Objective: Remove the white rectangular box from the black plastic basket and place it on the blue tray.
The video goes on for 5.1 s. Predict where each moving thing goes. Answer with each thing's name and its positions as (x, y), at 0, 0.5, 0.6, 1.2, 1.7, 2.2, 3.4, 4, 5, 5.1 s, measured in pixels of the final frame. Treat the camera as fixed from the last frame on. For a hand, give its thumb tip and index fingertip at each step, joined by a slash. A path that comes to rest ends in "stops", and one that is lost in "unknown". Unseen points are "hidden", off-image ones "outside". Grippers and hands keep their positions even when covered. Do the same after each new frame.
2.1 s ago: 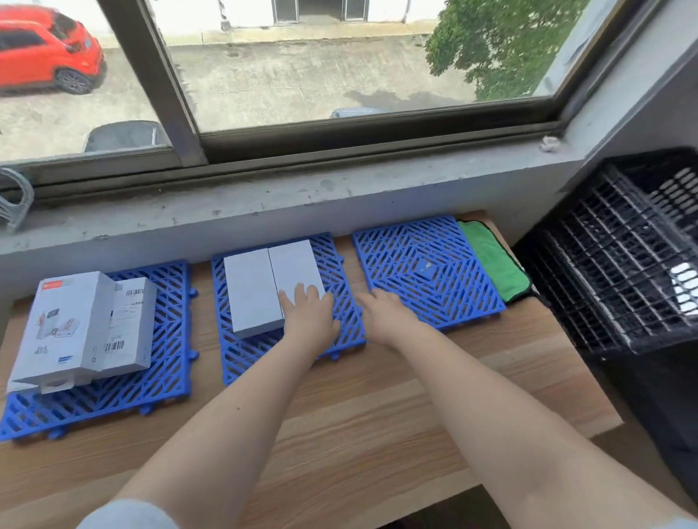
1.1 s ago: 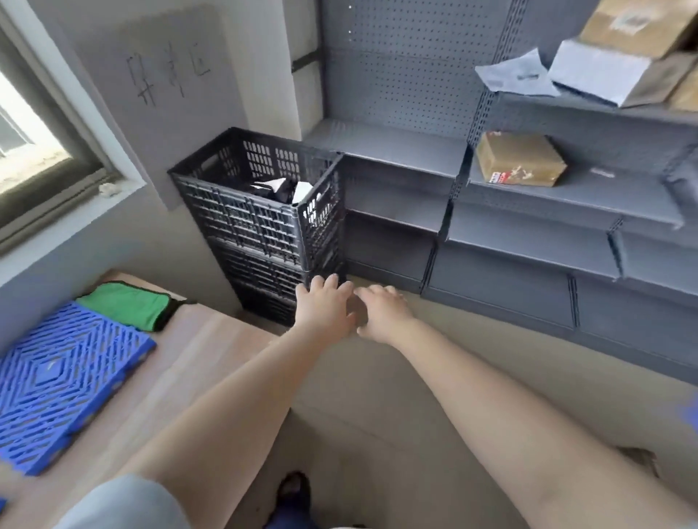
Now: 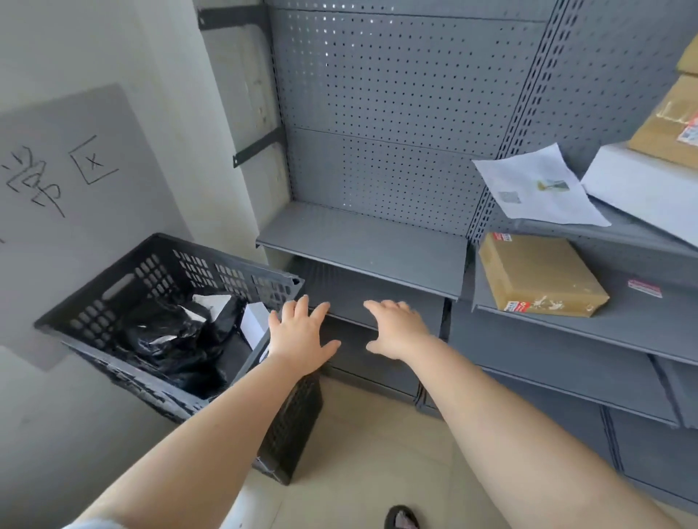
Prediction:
plain white rectangular box: (255, 324) (255, 324) (255, 324) (263, 330) (269, 342) (251, 326) (110, 419) hidden hidden hidden
left hand: (339, 335)/(325, 295) (278, 285)/(250, 261) (264, 293)/(232, 272) (252, 324)/(219, 316) (237, 344)/(223, 342) (219, 320)/(216, 330) (144, 430)/(137, 420) unknown
right hand: (368, 343)/(367, 301) (300, 276)/(282, 251) (290, 278)/(271, 258) (251, 302)/(255, 301) (257, 326)/(269, 318) (236, 308)/(243, 303) (171, 360)/(152, 372) unknown

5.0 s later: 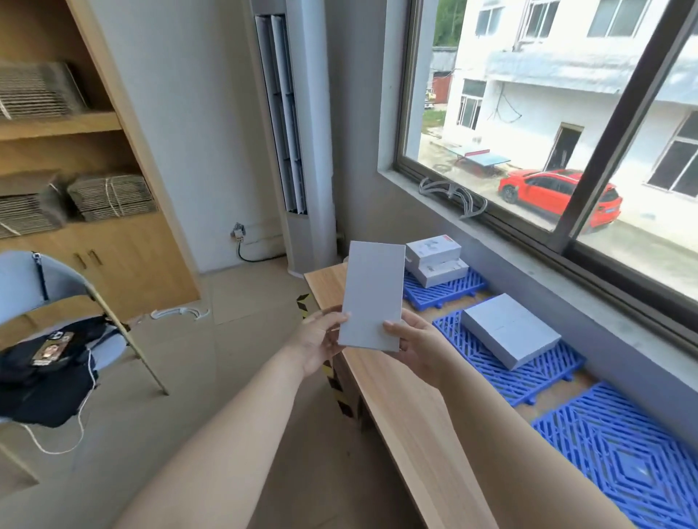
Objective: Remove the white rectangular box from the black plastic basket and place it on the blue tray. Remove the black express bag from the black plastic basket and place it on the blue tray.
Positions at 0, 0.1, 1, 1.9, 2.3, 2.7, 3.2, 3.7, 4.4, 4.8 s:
plain white rectangular box: (373, 296) (369, 284) (430, 265) (509, 301) (514, 304) (512, 300) (509, 294) (509, 294) hidden hidden
left hand: (350, 318)/(347, 315) (347, 304)/(346, 301) (409, 268)/(415, 264) (489, 300)/(495, 295) (494, 305)/(504, 301) (494, 296)/(501, 293) (489, 294)/(505, 287) (519, 357)/(583, 355) unknown
right hand: (382, 323)/(379, 308) (376, 308)/(375, 296) (428, 281)/(443, 278) (506, 319)/(518, 319) (513, 324)/(525, 324) (509, 317)/(524, 320) (495, 322)/(518, 314) (519, 364)/(574, 383) unknown

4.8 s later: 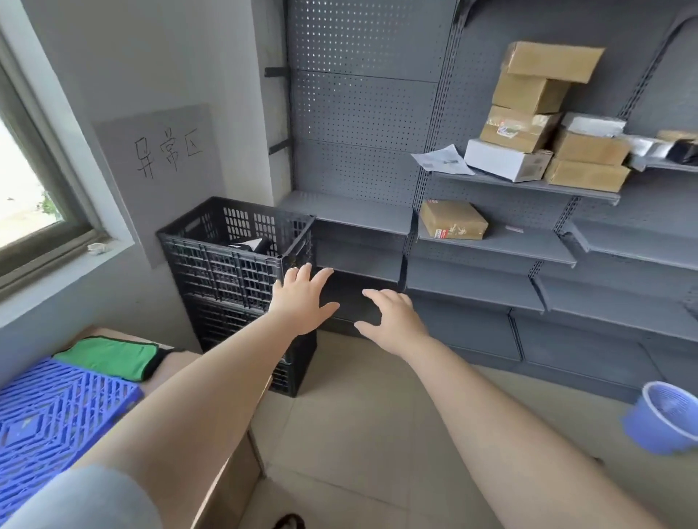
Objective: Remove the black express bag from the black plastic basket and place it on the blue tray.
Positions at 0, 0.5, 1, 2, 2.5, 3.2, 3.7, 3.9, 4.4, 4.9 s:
black express bag with creased label: hidden (219, 249) (219, 249) (219, 249) (219, 249) (219, 249) (219, 252) (219, 248) (219, 223) (230, 214)
left hand: (337, 302)/(329, 266) (307, 230)/(301, 204) (324, 226)/(319, 209) (274, 229)/(259, 220) (249, 242)/(229, 236) (249, 247)/(221, 247) (219, 247)/(206, 256) (218, 241)/(210, 251) (209, 214)/(212, 222) (233, 204)/(227, 211)
right hand: (358, 320)/(365, 289) (325, 241)/(329, 219) (336, 234)/(339, 217) (289, 221)/(281, 212) (259, 234)/(253, 230) (247, 251)/(228, 245) (243, 254)/(225, 248) (246, 252)/(226, 242) (230, 213)/(219, 207) (226, 194)/(226, 200)

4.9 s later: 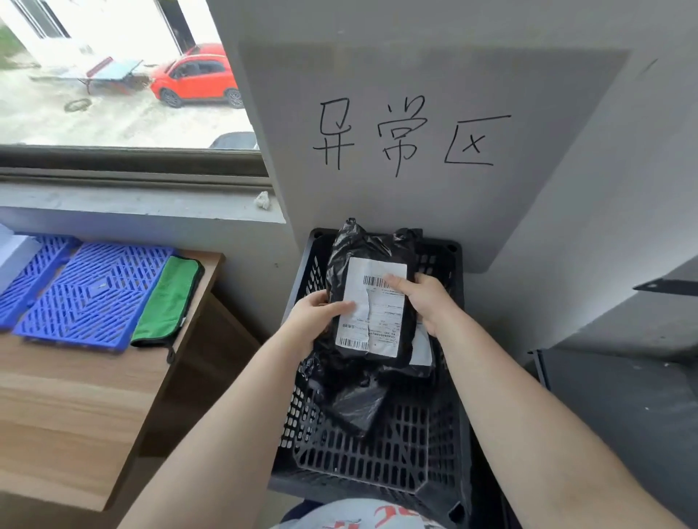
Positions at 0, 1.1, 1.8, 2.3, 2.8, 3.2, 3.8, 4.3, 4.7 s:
black express bag with creased label: (371, 302) (178, 303) outside outside outside outside outside outside (36, 274)
left hand: (357, 307)/(348, 300) (179, 329)/(198, 338) outside outside outside outside outside (4, 296)/(19, 286) (30, 272)/(51, 281)
right hand: (382, 277)/(385, 280) (233, 303)/(236, 299) outside outside outside outside outside (36, 301)/(49, 285) (67, 297)/(92, 282)

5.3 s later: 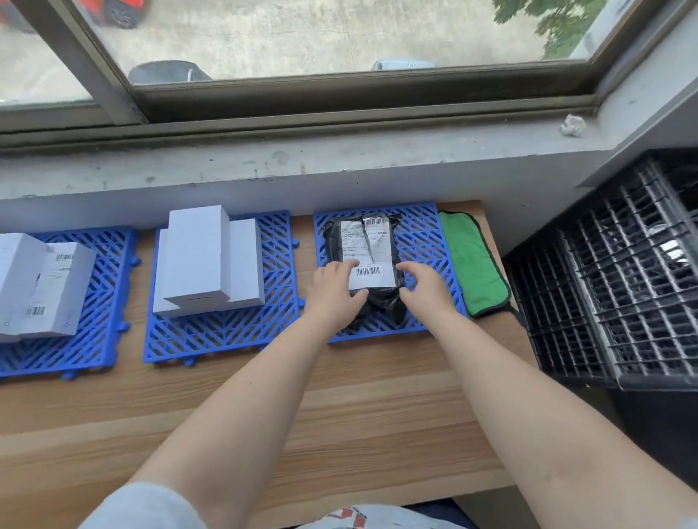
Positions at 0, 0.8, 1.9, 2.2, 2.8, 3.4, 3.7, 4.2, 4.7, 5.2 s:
black express bag with torn label: hidden hidden (671, 247) (671, 247) (671, 247) (671, 247) (673, 248) (671, 244) outside outside
left hand: (364, 286)/(354, 258) (490, 386)/(491, 346) outside outside outside outside outside/(684, 253) outside/(692, 247) outside outside
right hand: (404, 287)/(398, 264) (529, 404)/(536, 371) outside outside outside outside outside outside/(694, 245) outside outside

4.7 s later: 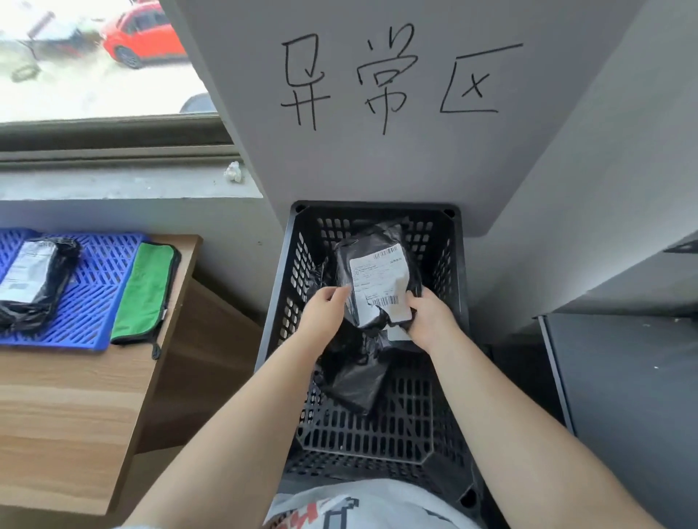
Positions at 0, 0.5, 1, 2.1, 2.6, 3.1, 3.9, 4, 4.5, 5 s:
black express bag with torn label: (377, 280) (331, 277) (189, 321) outside outside outside (42, 280) (33, 279) (10, 270) (10, 270)
left hand: (346, 283)/(340, 287) (311, 293)/(296, 285) (160, 353)/(142, 341) outside outside outside (11, 278)/(22, 264) (25, 292)/(35, 266) (49, 298)/(55, 270) (38, 298)/(47, 272)
right hand: (404, 297)/(401, 282) (365, 290)/(356, 277) (227, 315)/(220, 292) outside outside (26, 318)/(32, 298) (93, 296)/(100, 279) (85, 290)/(94, 274) (58, 304)/(74, 271) (51, 298)/(60, 265)

